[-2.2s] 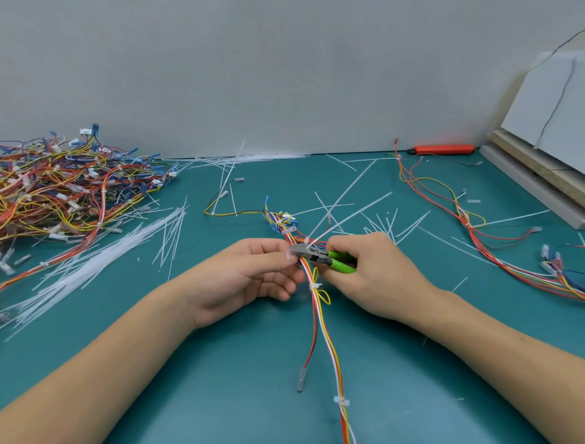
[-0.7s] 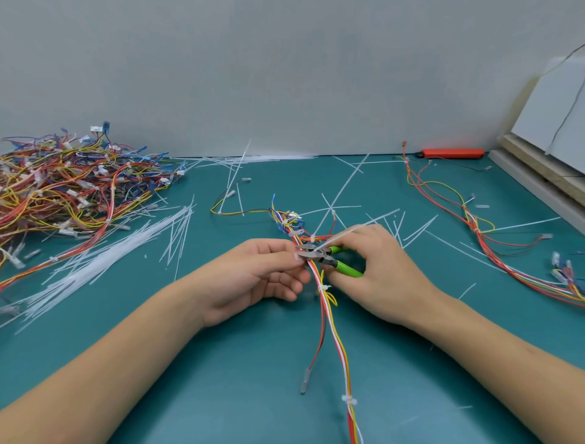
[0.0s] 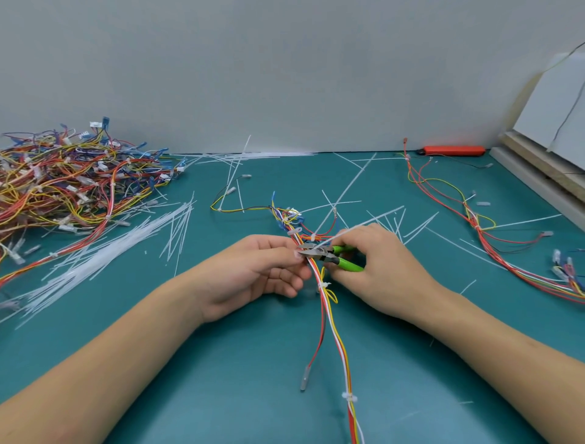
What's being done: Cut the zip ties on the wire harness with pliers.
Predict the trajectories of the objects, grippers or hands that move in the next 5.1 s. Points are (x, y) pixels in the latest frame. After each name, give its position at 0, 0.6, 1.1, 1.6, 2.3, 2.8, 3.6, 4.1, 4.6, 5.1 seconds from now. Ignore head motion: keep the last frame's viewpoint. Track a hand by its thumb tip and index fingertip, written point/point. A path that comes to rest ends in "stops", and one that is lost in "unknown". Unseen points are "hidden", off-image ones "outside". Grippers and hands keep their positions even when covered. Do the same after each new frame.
right hand: (330, 267)/(330, 262) (330, 266)/(316, 257) (335, 266)/(320, 260) (327, 266)/(325, 266) (329, 265)/(313, 247) (334, 266)/(348, 270) (328, 268)/(318, 253) (337, 270)/(348, 271) (328, 269)/(315, 251) (333, 269)/(340, 271)

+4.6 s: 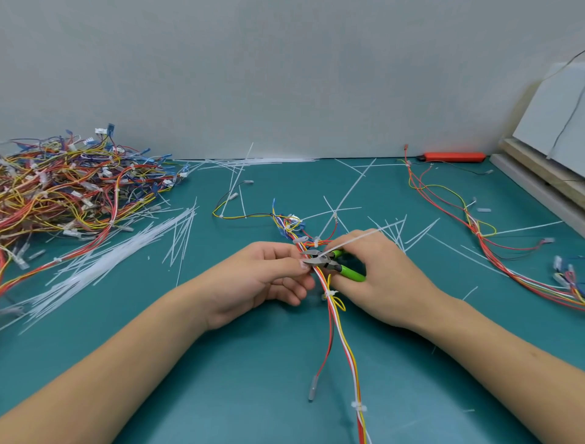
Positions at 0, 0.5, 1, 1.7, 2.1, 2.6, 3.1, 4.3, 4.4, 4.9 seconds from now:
right hand: (330, 274)/(317, 257) (335, 274)/(342, 277) (329, 272)/(311, 241) (336, 276)/(342, 278) (328, 275)/(318, 267) (334, 275)/(321, 268) (337, 273)/(343, 275) (331, 270)/(345, 276) (329, 270)/(333, 275) (327, 272)/(309, 250)

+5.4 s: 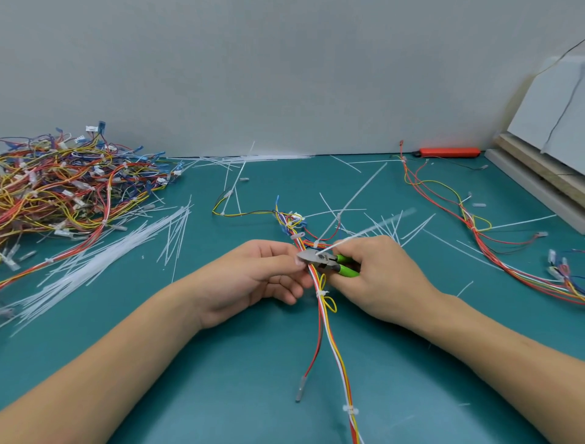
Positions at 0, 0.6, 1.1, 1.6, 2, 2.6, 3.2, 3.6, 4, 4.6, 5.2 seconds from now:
right hand: (327, 267)/(337, 273) (325, 268)/(309, 253) (334, 270)/(351, 279) (325, 272)/(312, 253) (327, 270)/(315, 260) (335, 272)/(340, 276) (328, 270)/(313, 264) (335, 271)/(343, 276) (328, 269)/(320, 268) (328, 269)/(312, 253) (335, 271)/(335, 277)

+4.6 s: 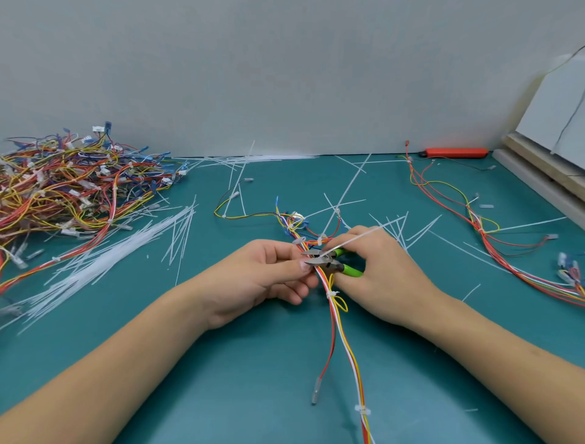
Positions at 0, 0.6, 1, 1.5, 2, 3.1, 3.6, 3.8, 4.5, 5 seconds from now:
right hand: (332, 270)/(317, 254) (340, 272)/(339, 278) (334, 270)/(324, 268) (336, 268)/(319, 261) (340, 270)/(340, 274) (333, 269)/(323, 268) (342, 270)/(338, 273) (338, 269)/(323, 268) (333, 268)/(317, 262) (341, 269)/(334, 270)

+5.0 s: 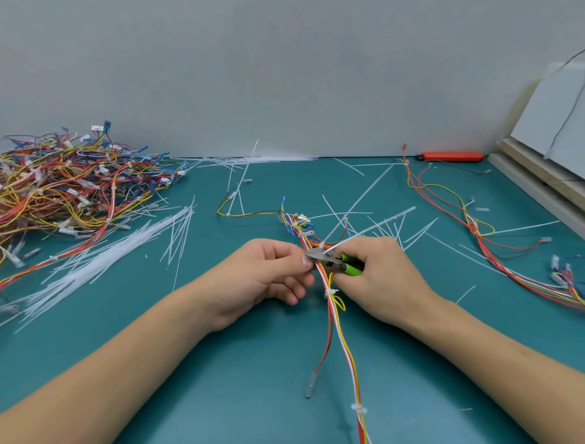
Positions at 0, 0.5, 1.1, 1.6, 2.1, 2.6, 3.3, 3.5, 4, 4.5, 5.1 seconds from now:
right hand: (340, 269)/(333, 271) (332, 270)/(309, 256) (337, 270)/(331, 276) (331, 269)/(312, 253) (331, 273)/(326, 273) (331, 270)/(319, 265) (330, 272)/(313, 259) (336, 271)/(324, 271) (334, 270)/(330, 279) (333, 268)/(315, 264) (338, 271)/(323, 273)

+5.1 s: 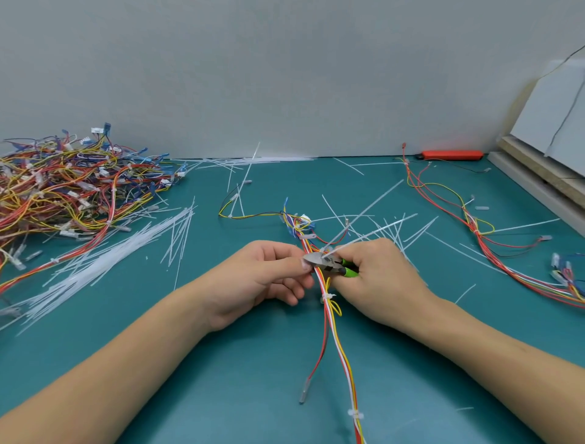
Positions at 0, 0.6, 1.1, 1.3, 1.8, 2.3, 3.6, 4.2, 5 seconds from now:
right hand: (337, 272)/(323, 274) (329, 272)/(307, 259) (329, 272)/(318, 276) (336, 272)/(332, 277) (329, 272)/(311, 257) (332, 270)/(306, 256) (328, 270)/(309, 262) (330, 266)/(309, 248) (337, 266)/(337, 271)

